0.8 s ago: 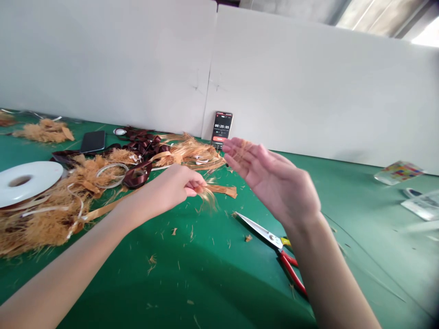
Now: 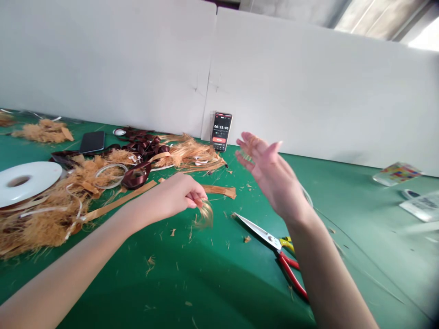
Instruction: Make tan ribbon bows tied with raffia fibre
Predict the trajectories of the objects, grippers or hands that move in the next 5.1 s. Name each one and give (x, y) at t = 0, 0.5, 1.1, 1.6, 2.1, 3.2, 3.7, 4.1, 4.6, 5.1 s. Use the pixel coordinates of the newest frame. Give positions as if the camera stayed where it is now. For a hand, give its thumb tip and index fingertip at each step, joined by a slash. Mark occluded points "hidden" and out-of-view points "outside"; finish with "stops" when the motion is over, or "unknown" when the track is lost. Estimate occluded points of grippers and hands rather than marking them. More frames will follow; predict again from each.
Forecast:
frayed tan ribbon piece: (203, 207) (199, 199) (203, 189) (202, 191) (204, 188) (201, 190) (198, 184) (197, 189) (196, 191) (200, 199)
wad of tan thread: (252, 153) (253, 169) (253, 192) (253, 153) (240, 194) (258, 145) (243, 173) (278, 138) hidden hidden
left hand: (195, 204)/(205, 205) (195, 197)/(205, 196) (198, 189)/(206, 184) (200, 205)/(210, 187) (200, 191)/(207, 183) (204, 204)/(209, 183) (210, 194)/(206, 173) (207, 203)/(208, 186) (205, 200)/(208, 185) (202, 209)/(209, 196)
right hand: (273, 137)/(239, 131) (237, 167)/(235, 188) (284, 138)/(248, 205) (276, 132)/(241, 136) (235, 160)/(231, 201) (279, 135)/(242, 127) (246, 156)/(228, 169) (352, 116)/(259, 117) (232, 171)/(236, 204) (336, 126)/(318, 134)

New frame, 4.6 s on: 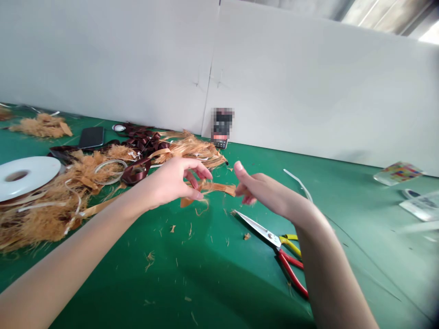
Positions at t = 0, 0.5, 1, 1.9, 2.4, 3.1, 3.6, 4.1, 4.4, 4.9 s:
frayed tan ribbon piece: (197, 187) (201, 196) (201, 181) (229, 174) (208, 187) (224, 169) (216, 172) (218, 185) (218, 189) (204, 162)
wad of tan thread: hidden hidden hidden (244, 167) hidden hidden hidden (261, 139) (241, 158) (222, 156)
left hand: (206, 197)/(208, 182) (203, 206)/(209, 193) (205, 165)/(204, 152) (221, 183)/(224, 175) (188, 186)/(192, 177) (210, 174)/(206, 169) (215, 167)/(209, 156) (228, 191)/(224, 160) (228, 193)/(227, 167) (217, 169)/(209, 171)
right hand: (234, 168)/(237, 201) (343, 122)/(322, 131) (237, 161)/(244, 169) (235, 178)/(245, 182) (232, 191)/(237, 191) (229, 171)/(237, 174) (240, 150)/(232, 168) (239, 158)/(235, 153) (246, 154)/(225, 165) (232, 157)/(205, 138)

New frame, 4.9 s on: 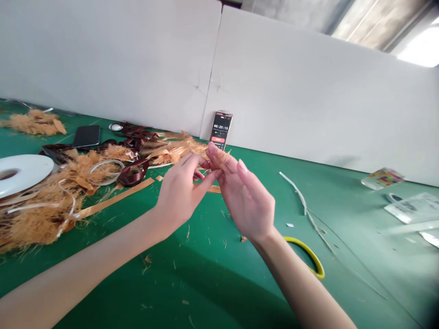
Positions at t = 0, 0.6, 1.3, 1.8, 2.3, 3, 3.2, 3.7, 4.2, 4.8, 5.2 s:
frayed tan ribbon piece: (204, 164) hidden hidden hidden hidden (212, 196) (208, 193) (199, 185) (213, 202) (215, 201) (216, 201)
wad of tan thread: (223, 160) (219, 186) (217, 189) (214, 187) (214, 191) (215, 198) (212, 197) (204, 194) (220, 208) stops
left hand: (217, 172)/(209, 174) (188, 183)/(192, 189) (212, 192)/(210, 194) (212, 191)/(210, 195) (212, 191)/(210, 193) (215, 199)/(214, 197) (215, 199)/(213, 202) (196, 186)/(197, 188) (212, 200)/(213, 202) (215, 201)/(218, 204) (215, 200)/(218, 204)
right hand: (233, 161)/(206, 141) (223, 181)/(214, 178) (223, 195)/(215, 185) (230, 200)/(223, 190) (230, 206)/(223, 191) (230, 207)/(221, 195) (219, 212)/(217, 196) (250, 219)/(239, 217) (227, 221)/(232, 198) (212, 227)/(221, 194) (218, 222)/(221, 195)

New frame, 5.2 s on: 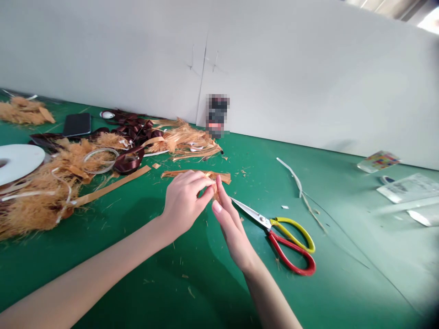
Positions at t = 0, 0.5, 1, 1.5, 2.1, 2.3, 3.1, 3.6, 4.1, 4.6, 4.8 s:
frayed tan ribbon piece: (213, 184) (202, 170) (211, 175) (210, 176) (191, 175) (194, 175) (205, 182) (191, 176) (181, 170) (166, 155) (183, 166)
wad of tan thread: (216, 192) (202, 186) (211, 189) (208, 191) hidden hidden hidden hidden hidden hidden hidden
left hand: (212, 183)/(215, 187) (198, 174)/(199, 179) (210, 183)/(214, 187) (202, 183)/(207, 185) (188, 182)/(194, 178) (199, 176)/(205, 175) (199, 187)/(206, 200) (186, 177)/(189, 186) (178, 168)/(180, 176) (165, 158)/(165, 163) (187, 170)/(186, 176)
right hand: (214, 203)/(218, 178) (212, 208)/(203, 193) (216, 203)/(206, 183) (214, 202)/(206, 184) (255, 193)/(235, 210) (256, 190)/(234, 200) (263, 187)/(237, 202) (266, 187)/(238, 209) (273, 191)/(258, 197) (273, 194)/(258, 207) (286, 188)/(255, 186)

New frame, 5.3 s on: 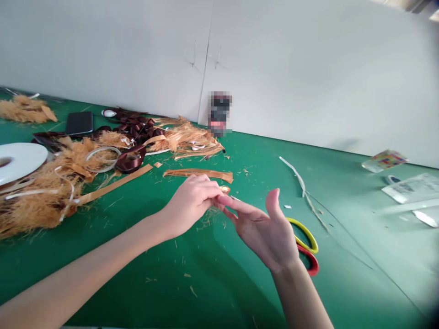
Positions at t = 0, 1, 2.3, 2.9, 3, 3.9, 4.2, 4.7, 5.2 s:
frayed tan ribbon piece: (222, 190) (197, 176) (177, 172) (178, 178) (176, 180) (148, 164) (190, 177) (196, 180) (197, 189)
wad of tan thread: hidden hidden (172, 168) hidden hidden hidden (192, 185) (221, 195) (247, 196)
left hand: (219, 196)/(218, 212) (198, 180)/(182, 182) (182, 167)/(169, 160) (182, 175)/(175, 176) (181, 172)/(177, 178) (153, 150)/(151, 154) (199, 188)/(199, 182) (211, 209)/(218, 172) (204, 185)/(212, 161)
right hand: (276, 186)/(223, 197) (260, 186)/(240, 196) (249, 213)/(245, 194) (287, 205)/(294, 201) (288, 206)/(295, 208) (282, 202)/(278, 196) (241, 187)/(242, 179) (219, 184)/(220, 178) (243, 187)/(243, 191)

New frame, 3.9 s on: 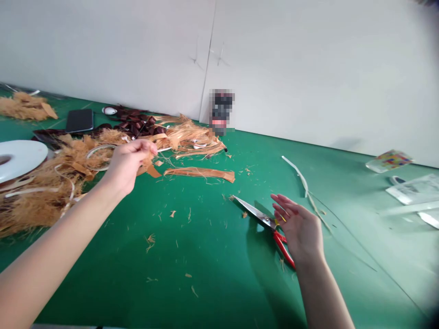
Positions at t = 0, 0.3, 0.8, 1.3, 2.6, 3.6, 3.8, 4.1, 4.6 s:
frayed tan ribbon piece: (148, 163) (191, 177) (198, 179) (198, 188) (205, 178) (213, 169) (209, 170) (200, 167) (201, 177)
wad of tan thread: hidden (194, 185) (223, 195) (250, 196) (208, 187) stops
left hand: (154, 148)/(151, 152) (201, 188)/(200, 181) (213, 209)/(220, 172) (206, 185)/(214, 160) (216, 176)/(217, 146) (224, 180)/(226, 126) (218, 180)/(218, 127) (209, 178)/(210, 127) (207, 191)/(211, 143)
right hand: (285, 202)/(281, 196) (244, 187)/(245, 179) (221, 184)/(222, 177) (246, 187)/(245, 191) (206, 188)/(209, 167) (255, 127)/(248, 155) (330, 96)/(286, 160) (233, 163)/(227, 206) (243, 155)/(244, 180)

